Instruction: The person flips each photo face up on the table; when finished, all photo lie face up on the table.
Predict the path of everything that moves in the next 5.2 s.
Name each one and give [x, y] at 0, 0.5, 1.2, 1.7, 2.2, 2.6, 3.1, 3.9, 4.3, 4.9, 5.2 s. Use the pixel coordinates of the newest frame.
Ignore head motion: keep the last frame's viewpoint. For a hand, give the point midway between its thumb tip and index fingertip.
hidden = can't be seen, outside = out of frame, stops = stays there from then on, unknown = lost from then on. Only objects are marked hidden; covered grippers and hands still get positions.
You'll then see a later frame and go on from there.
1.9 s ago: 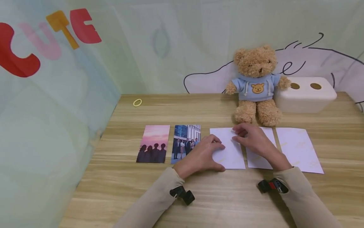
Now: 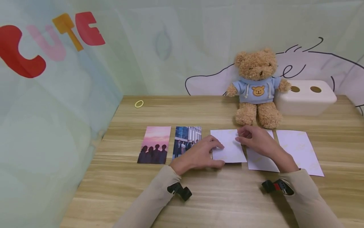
family portrait photo: [228, 146] [228, 146] [227, 148] [226, 148] [223, 147] [219, 146] [220, 145] stops
left hand: [216, 155] [216, 155] [216, 160] [217, 154] [215, 143] [214, 140] [211, 135] [207, 133] [204, 132] [203, 130] [203, 130]
right hand: [229, 136] [229, 138] [230, 138] [230, 137] [227, 134] [221, 133] [214, 136] [213, 136] [218, 135] [221, 137] [222, 137]

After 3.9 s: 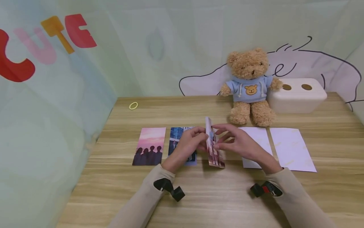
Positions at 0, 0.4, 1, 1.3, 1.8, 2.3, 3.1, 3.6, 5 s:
left hand: [201, 133] [199, 132] [198, 130] [197, 130] [198, 136] [199, 141] [200, 143] [200, 144] [214, 146]
right hand: [207, 136] [213, 134] [216, 136] [217, 137] [219, 137] [219, 139] [220, 138] [221, 138] [230, 130]

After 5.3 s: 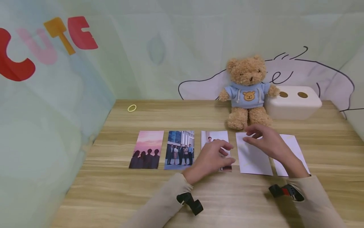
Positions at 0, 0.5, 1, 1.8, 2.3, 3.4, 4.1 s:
left hand: [226, 153] [241, 158] [244, 162] [244, 164] [243, 162] stops
right hand: [235, 134] [248, 139] [250, 141] [251, 142] [251, 142] [255, 142] [256, 144]

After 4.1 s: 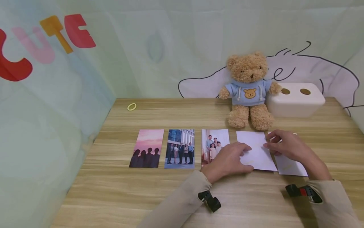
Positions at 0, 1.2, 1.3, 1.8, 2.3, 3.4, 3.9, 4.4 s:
left hand: [243, 158] [244, 160] [245, 160] [245, 155] [244, 148] [240, 140] [237, 142] [235, 143]
right hand: [257, 142] [256, 145] [257, 146] [256, 139] [252, 134] [241, 141] [240, 142] [247, 140]

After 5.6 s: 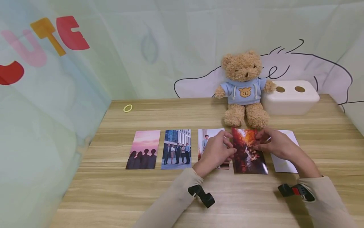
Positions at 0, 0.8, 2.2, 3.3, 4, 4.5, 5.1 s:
left hand: [227, 144] [227, 148] [261, 158] [272, 164] stops
right hand: [247, 143] [247, 142] [273, 135] [284, 139] stops

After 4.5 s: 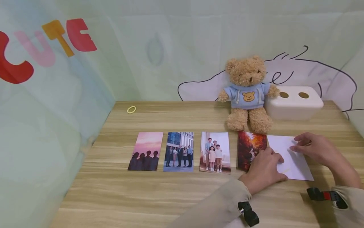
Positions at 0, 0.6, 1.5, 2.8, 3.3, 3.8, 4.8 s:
purple night sky photo: [289, 157] [289, 157] [289, 157] [291, 155] [291, 155] [293, 156] [283, 153]
left hand: [276, 169] [278, 169] [277, 168] [277, 166] [277, 166] [280, 165] [284, 152]
right hand: [287, 144] [286, 144] [286, 143] [292, 144] [294, 147] [295, 144] [277, 135]

